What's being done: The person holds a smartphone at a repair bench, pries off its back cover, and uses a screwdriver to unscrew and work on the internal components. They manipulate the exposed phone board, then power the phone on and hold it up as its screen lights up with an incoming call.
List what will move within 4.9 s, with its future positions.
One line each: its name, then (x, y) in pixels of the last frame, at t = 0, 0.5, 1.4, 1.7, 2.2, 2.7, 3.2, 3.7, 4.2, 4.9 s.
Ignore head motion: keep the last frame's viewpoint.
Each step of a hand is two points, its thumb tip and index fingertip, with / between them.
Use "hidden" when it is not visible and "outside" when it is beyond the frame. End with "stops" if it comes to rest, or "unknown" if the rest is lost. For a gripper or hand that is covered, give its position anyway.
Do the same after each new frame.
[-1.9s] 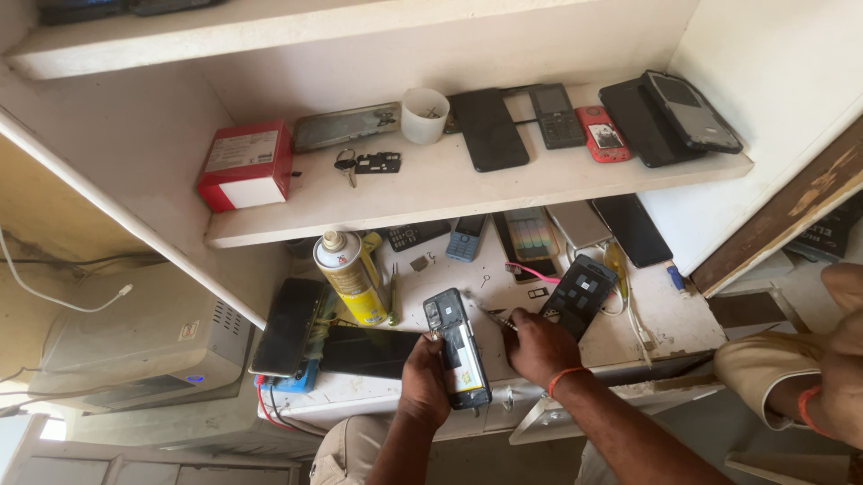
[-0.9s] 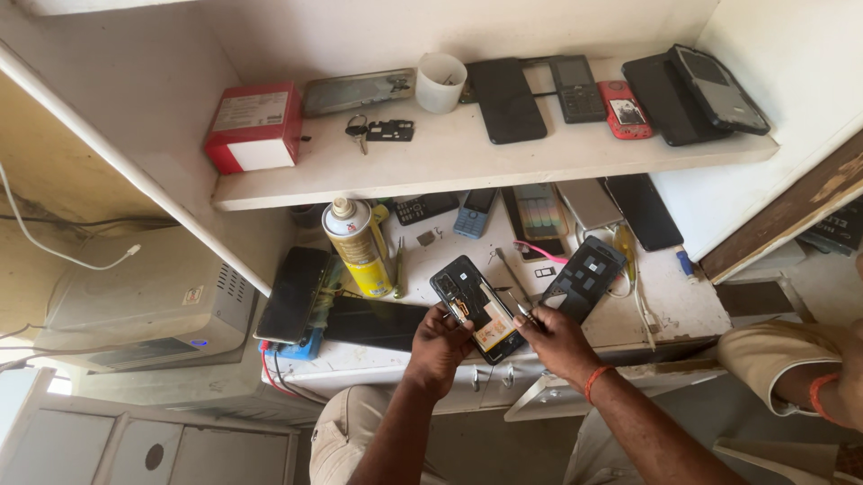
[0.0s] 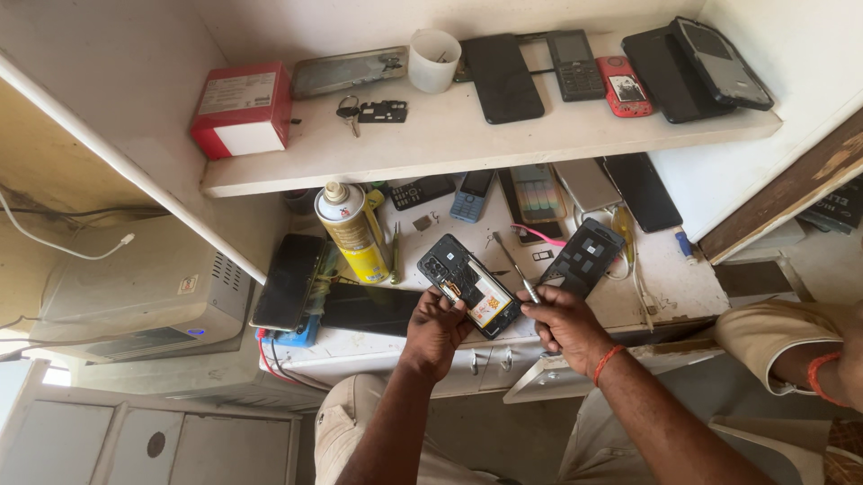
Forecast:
opened black smartphone with exposed internals: (468, 286) (473, 286) (473, 286) (473, 286) (474, 287) (474, 288) (475, 289) (471, 288) (490, 291) (496, 300)
small silver screwdriver: (531, 292) (539, 294) (539, 297) (539, 299) (539, 298) (539, 299) (546, 285) (509, 304) (525, 299) (536, 303)
left hand: (463, 303)/(456, 289) (467, 304)/(459, 290) (467, 305)/(461, 290) (467, 304)/(462, 291) (466, 305)/(458, 293) (468, 306)/(459, 294) (467, 306)/(458, 291) (467, 307)/(457, 292) (480, 308)/(480, 304) (489, 327)/(475, 294)
right hand: (527, 309)/(520, 300) (529, 313)/(526, 305) (529, 314)/(525, 307) (528, 315)/(526, 307) (528, 316)/(525, 309) (528, 316)/(526, 310) (539, 294)/(532, 307) (487, 346)/(521, 322) (515, 340)/(536, 315) (514, 337)/(547, 306)

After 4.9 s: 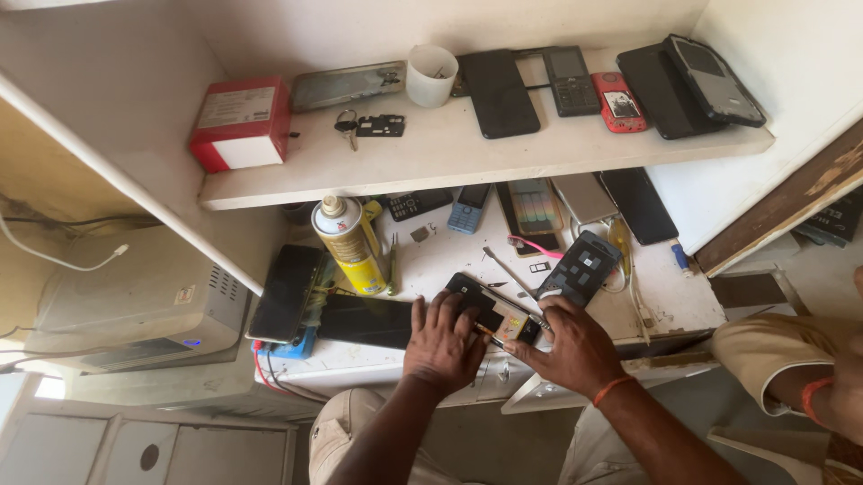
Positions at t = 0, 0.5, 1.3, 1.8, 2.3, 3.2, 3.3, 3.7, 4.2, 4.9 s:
small silver screwdriver: (533, 314) (537, 303) (533, 298) (520, 268) (513, 268) (501, 267) (499, 268) (483, 262) stops
left hand: (486, 339)/(472, 305) (477, 331)/(447, 289) (484, 335)/(453, 303) (486, 340)/(462, 306) stops
right hand: (512, 349)/(544, 318) (525, 313)/(544, 317) (524, 297)/(520, 284) (510, 280)/(505, 275) (506, 274)/(531, 239) (492, 271)/(503, 240) (491, 272)/(502, 241) (474, 271)/(475, 239) (480, 269)/(471, 237) (482, 270)/(473, 242)

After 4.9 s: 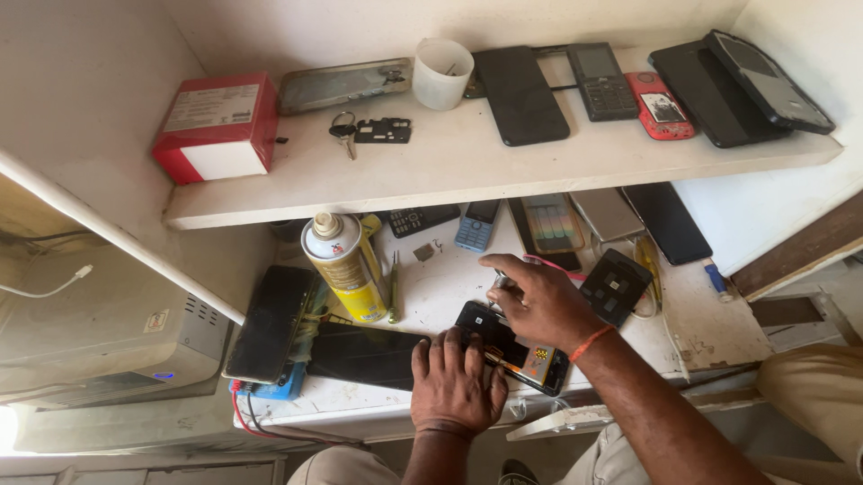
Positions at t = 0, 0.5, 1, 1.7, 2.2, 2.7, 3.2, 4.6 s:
right hand: (494, 293)/(483, 262) (494, 290)/(490, 272) (492, 289)/(498, 280) (486, 285)/(497, 281) (492, 306)/(485, 296) (495, 290)/(525, 293) (498, 303)/(496, 297) (490, 301)/(479, 293)

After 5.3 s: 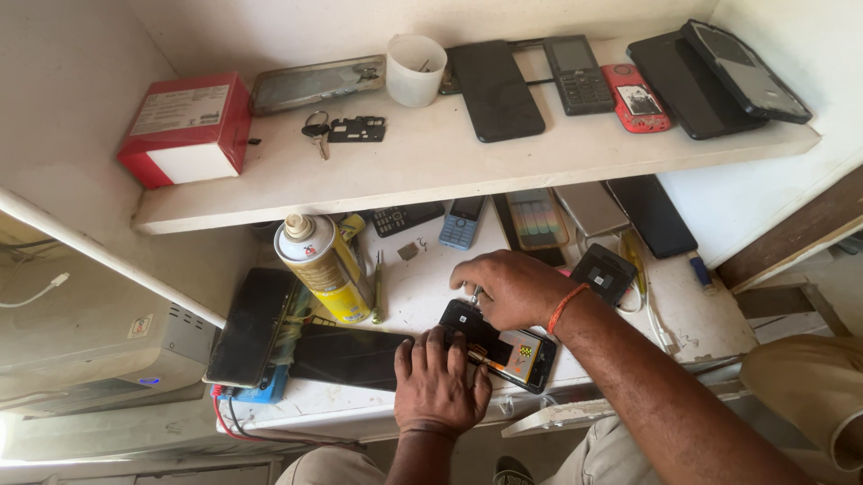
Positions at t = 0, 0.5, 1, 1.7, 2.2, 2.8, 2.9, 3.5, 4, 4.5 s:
right hand: (474, 301)/(455, 285) (478, 300)/(460, 289) (477, 298)/(462, 285) (471, 290)/(470, 283) (477, 297)/(458, 280) (477, 289)/(475, 266) (477, 287)/(468, 260) (473, 291)/(465, 249) stops

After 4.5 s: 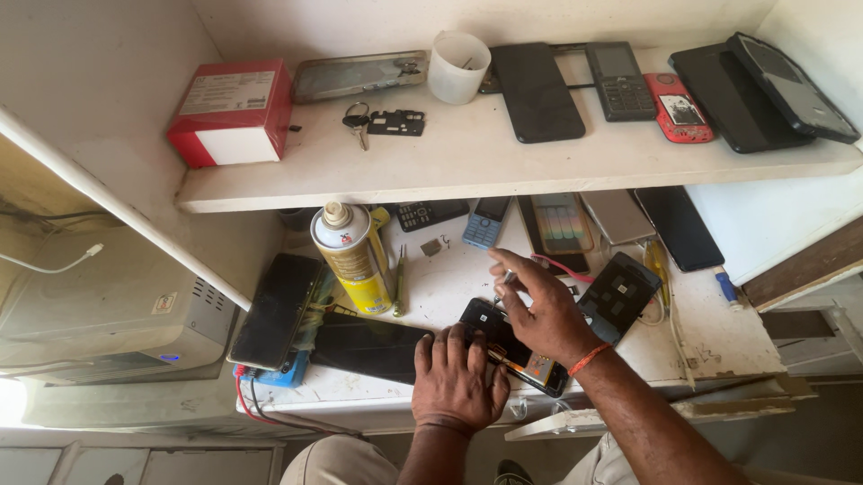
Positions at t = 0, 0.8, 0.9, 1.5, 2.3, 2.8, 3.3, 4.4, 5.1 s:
small silver screwdriver: (506, 283) (508, 285) (507, 284) (504, 285) (507, 283) (506, 283) (513, 278) (484, 287) (484, 283)
right hand: (501, 288)/(493, 248) (504, 295)/(501, 244) (502, 298)/(498, 250) (500, 292)/(494, 248) (499, 293)/(500, 243) (503, 290)/(498, 242) (509, 283)/(509, 238) (472, 292)/(474, 257) (474, 290)/(469, 255)

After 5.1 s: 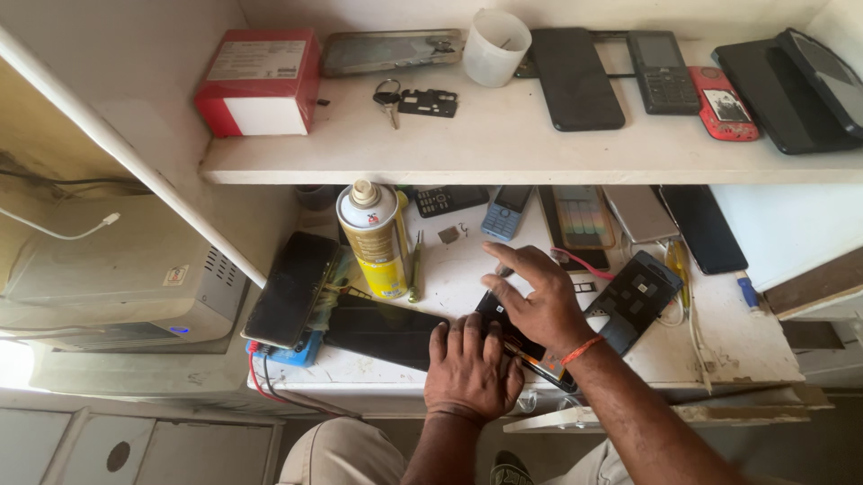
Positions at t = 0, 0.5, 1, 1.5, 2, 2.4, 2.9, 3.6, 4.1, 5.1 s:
left hand: (515, 361)/(490, 318) (515, 362)/(491, 319) (514, 359)/(490, 320) (474, 336)/(440, 300) (468, 341)/(450, 309) (467, 341)/(451, 308) (464, 343)/(451, 309) (464, 343)/(448, 308) (469, 349)/(461, 312) (467, 346)/(462, 312)
right hand: (490, 280)/(487, 244) (495, 268)/(516, 249) (492, 282)/(502, 278) (493, 287)/(500, 283) (498, 280)/(494, 272) (497, 282)/(483, 256) (492, 279)/(490, 263) (499, 283)/(486, 266) (493, 281)/(488, 262) (501, 289)/(499, 284)

